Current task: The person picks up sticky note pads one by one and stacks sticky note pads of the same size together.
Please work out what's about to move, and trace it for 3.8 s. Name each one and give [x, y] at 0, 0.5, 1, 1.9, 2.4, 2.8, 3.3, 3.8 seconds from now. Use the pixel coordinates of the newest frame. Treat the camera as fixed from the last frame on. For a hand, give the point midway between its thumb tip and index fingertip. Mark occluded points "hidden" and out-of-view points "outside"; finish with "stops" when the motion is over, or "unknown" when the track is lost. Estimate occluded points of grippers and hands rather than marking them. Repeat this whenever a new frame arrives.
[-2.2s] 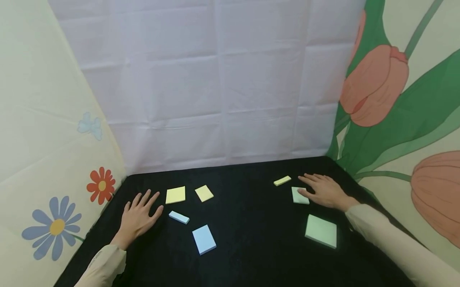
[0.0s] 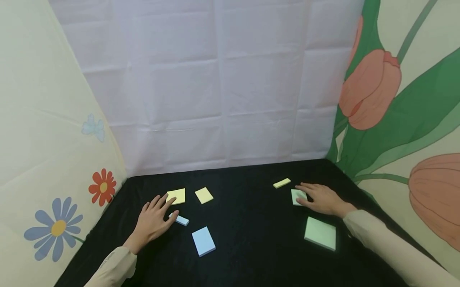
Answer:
left hand: [185, 206] [188, 207] [191, 207] [197, 210] [200, 213] [202, 215] [203, 219] [208, 225]

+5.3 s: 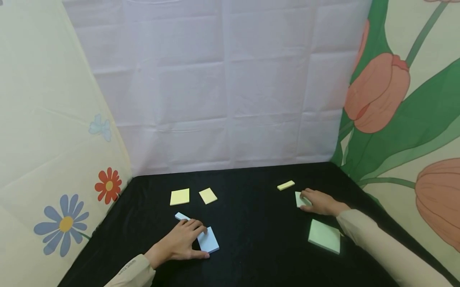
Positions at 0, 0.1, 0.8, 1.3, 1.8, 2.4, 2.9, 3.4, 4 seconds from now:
blue rectangular sticky note pad: [207, 241] [208, 241] [209, 239] [210, 237] [210, 236] [210, 233] stops
left hand: [217, 245] [218, 245] [220, 243] [221, 241] [221, 240] [221, 238] [221, 237] [219, 235] [215, 237]

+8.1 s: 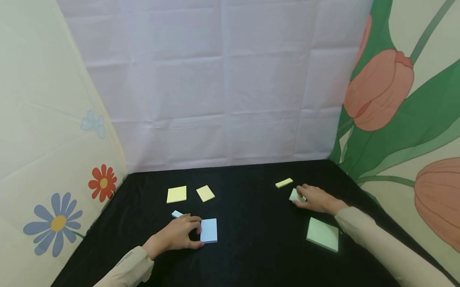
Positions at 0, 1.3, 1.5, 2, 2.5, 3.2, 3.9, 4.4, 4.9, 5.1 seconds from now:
small green rectangular sticky note pad: [298, 196] [286, 202] [283, 202] [279, 204] [277, 206] [270, 208] [265, 210] [260, 212] [254, 214] [251, 214]
right hand: [307, 201] [295, 206] [293, 207] [289, 209] [286, 211] [280, 214] [275, 216] [270, 218] [263, 220] [261, 220]

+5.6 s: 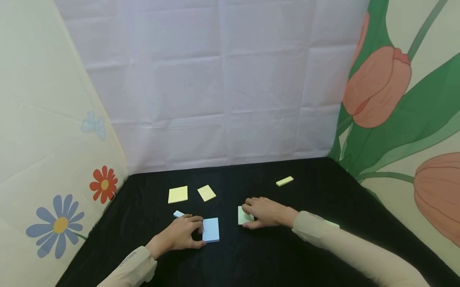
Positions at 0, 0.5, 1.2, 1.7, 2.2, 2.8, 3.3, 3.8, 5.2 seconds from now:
small green rectangular sticky note pad: [246, 215] [242, 217] [234, 220] [227, 223] [219, 226] [215, 227] [212, 229] stops
right hand: [255, 221] [252, 223] [243, 227] [237, 230] [230, 233] [226, 234] [222, 235] stops

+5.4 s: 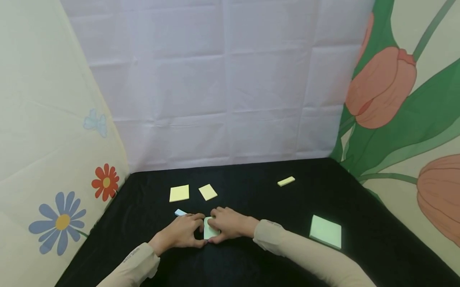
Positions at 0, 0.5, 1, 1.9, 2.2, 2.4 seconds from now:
right hand: [222, 235] [223, 236] [222, 234] [219, 219] [219, 215] unknown

